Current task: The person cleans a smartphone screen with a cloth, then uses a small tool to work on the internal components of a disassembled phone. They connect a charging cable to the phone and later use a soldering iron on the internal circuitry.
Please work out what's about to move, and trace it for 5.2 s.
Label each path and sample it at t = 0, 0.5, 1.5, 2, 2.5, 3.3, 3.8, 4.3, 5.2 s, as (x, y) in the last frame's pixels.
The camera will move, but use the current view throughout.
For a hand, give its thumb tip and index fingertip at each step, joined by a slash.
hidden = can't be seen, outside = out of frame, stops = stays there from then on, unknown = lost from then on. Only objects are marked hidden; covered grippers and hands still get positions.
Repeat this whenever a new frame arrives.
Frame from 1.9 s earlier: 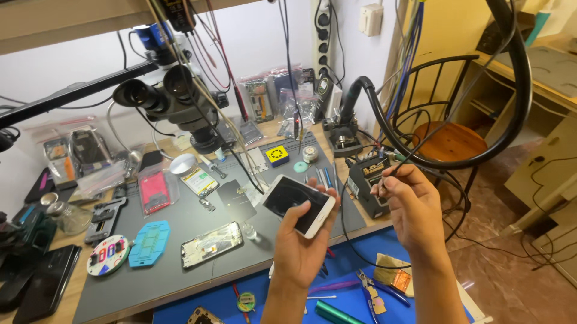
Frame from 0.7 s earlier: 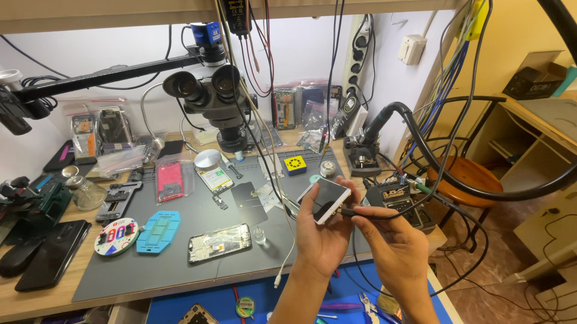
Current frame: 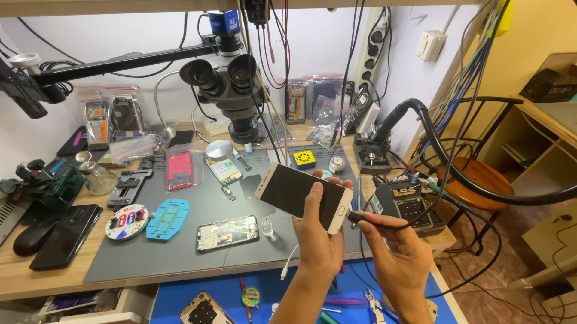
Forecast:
white and gold smartphone: (304, 197) (317, 199) (313, 203) (304, 203) (295, 203) (308, 208) (298, 209) (290, 212) (279, 216)
black charging cable: (357, 218) (361, 217) (350, 220) (347, 216) (349, 217) (343, 221) (345, 223) (341, 225) (332, 222)
left hand: (317, 186)/(320, 176) (316, 183)/(335, 181) (308, 188)/(328, 186) (303, 189)/(317, 183) (294, 188)/(308, 184) (302, 192)/(322, 190) (300, 197)/(310, 188) (299, 199)/(302, 191) (288, 205)/(289, 192)
right hand: (363, 225)/(368, 216) (369, 223)/(373, 215) (358, 223)/(359, 216) (356, 222)/(355, 214) (357, 223)/(358, 215) (352, 216)/(353, 231) (352, 222)/(355, 227) (349, 228)/(352, 230) (340, 225)/(342, 226)

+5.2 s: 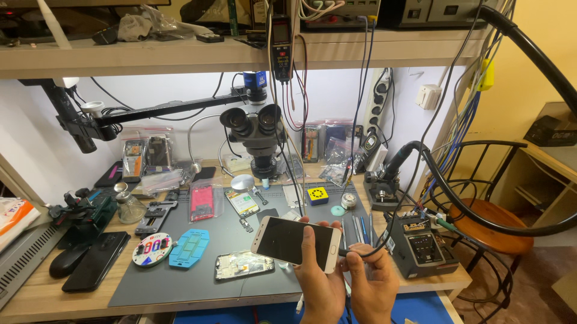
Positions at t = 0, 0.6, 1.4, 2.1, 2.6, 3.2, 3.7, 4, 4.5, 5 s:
white and gold smartphone: (297, 243) (300, 253) (335, 273) (364, 294) (358, 295) (361, 303) (360, 303) (357, 298) (352, 291) (354, 287)
black charging cable: (345, 253) (351, 256) (387, 267) (387, 248) (377, 258) (386, 274) (383, 271) (378, 268) (375, 268) (376, 263)
left hand: (305, 233)/(306, 222) (314, 244)/(305, 225) (384, 279)/(344, 242) (324, 283)/(328, 265) (369, 315)/(342, 268) outside/(350, 273) outside/(351, 275) (349, 309)/(341, 276) (344, 300)/(339, 275) (354, 292)/(348, 265)
right hand: (353, 255)/(355, 257) (345, 273)/(337, 264) (365, 272)/(350, 256) (385, 276)/(387, 291) (392, 278)/(375, 272) (390, 273)/(389, 281) (385, 275)/(384, 278) (380, 271)/(375, 271) (377, 270)/(378, 271) (382, 266)/(380, 268)

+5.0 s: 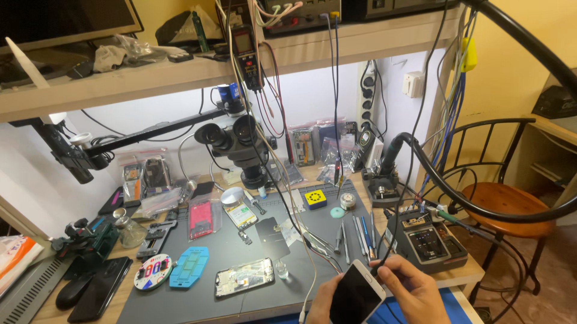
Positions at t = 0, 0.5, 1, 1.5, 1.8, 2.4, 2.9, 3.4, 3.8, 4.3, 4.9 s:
white and gold smartphone: (356, 296) (328, 266) (312, 253) (291, 254) (289, 254) (289, 257) (288, 257) (286, 254) (288, 244) (286, 240) (283, 241)
black charging cable: (378, 267) (357, 246) (343, 233) (325, 235) (325, 237) (325, 240) (322, 241) (317, 238) (314, 228) stops
left hand: (356, 302)/(348, 273) (328, 288)/(316, 245) (313, 274)/(299, 232) (293, 276)/(278, 232) (290, 273)/(275, 231) (291, 278)/(276, 234) (291, 275)/(276, 234) (287, 273)/(272, 232) (291, 262)/(277, 228) (288, 254)/(277, 224) (287, 255)/(273, 225)
right hand: (383, 271)/(383, 273) (364, 245)/(362, 250) (350, 231)/(348, 235) (330, 231)/(327, 232) (332, 233)/(327, 234) (331, 235)/(327, 236) (329, 236)/(325, 238) (322, 235)/(318, 234) (319, 227)/(318, 229) (318, 224)/(317, 223) (319, 226)/(316, 223)

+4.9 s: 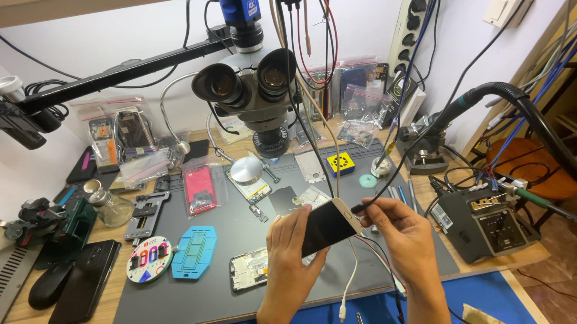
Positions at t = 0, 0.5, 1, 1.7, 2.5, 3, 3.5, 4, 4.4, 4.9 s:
white and gold smartphone: (323, 228) (323, 229) (323, 231) (325, 232) (325, 233) (328, 237) (328, 239) (326, 236) (331, 225) (330, 214)
left hand: (326, 243)/(309, 208) (327, 247)/(308, 208) (327, 250)/(309, 211) (328, 251)/(309, 211) (328, 252)/(309, 212) (334, 260)/(313, 213) (333, 260)/(312, 213) (332, 256)/(311, 210) (322, 230)/(314, 208) (322, 224)/(312, 205)
right hand: (371, 209)/(364, 201) (373, 210)/(362, 198) (371, 210)/(375, 211) (372, 212)/(372, 213) (364, 216)/(356, 205) (364, 218)/(358, 214) (363, 217)/(355, 213) (365, 213)/(354, 202) stops

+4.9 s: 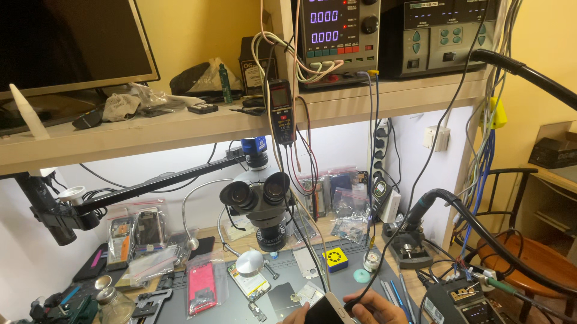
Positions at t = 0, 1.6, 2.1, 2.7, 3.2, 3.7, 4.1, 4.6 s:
white and gold smartphone: (328, 312) hidden hidden (330, 322) outside outside outside outside
black charging cable: (352, 303) (354, 307) (354, 306) (353, 308) (359, 307) (360, 319) stops
right hand: (354, 304)/(346, 298) (353, 311)/(345, 304) (352, 310)/(344, 302) (352, 313)/(346, 307) (359, 310)/(354, 309) (365, 321)/(356, 315) stops

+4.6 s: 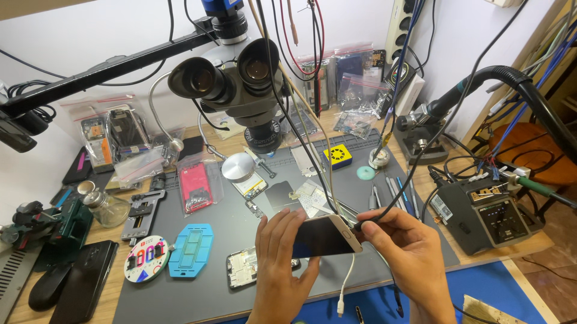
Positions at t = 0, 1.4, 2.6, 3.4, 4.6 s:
white and gold smartphone: (319, 238) (324, 239) (355, 266) (318, 254) (307, 273)
black charging cable: (361, 225) (362, 218) (372, 194) (382, 216) (368, 220)
left hand: (316, 253)/(302, 217) (325, 257)/(306, 217) (324, 253)/(378, 246) (335, 284)/(321, 240) (337, 289)/(298, 245)
right hand: (367, 225)/(361, 219) (364, 220)/(358, 216) (367, 192)/(369, 203) (384, 207)/(377, 205) (373, 220)/(363, 211)

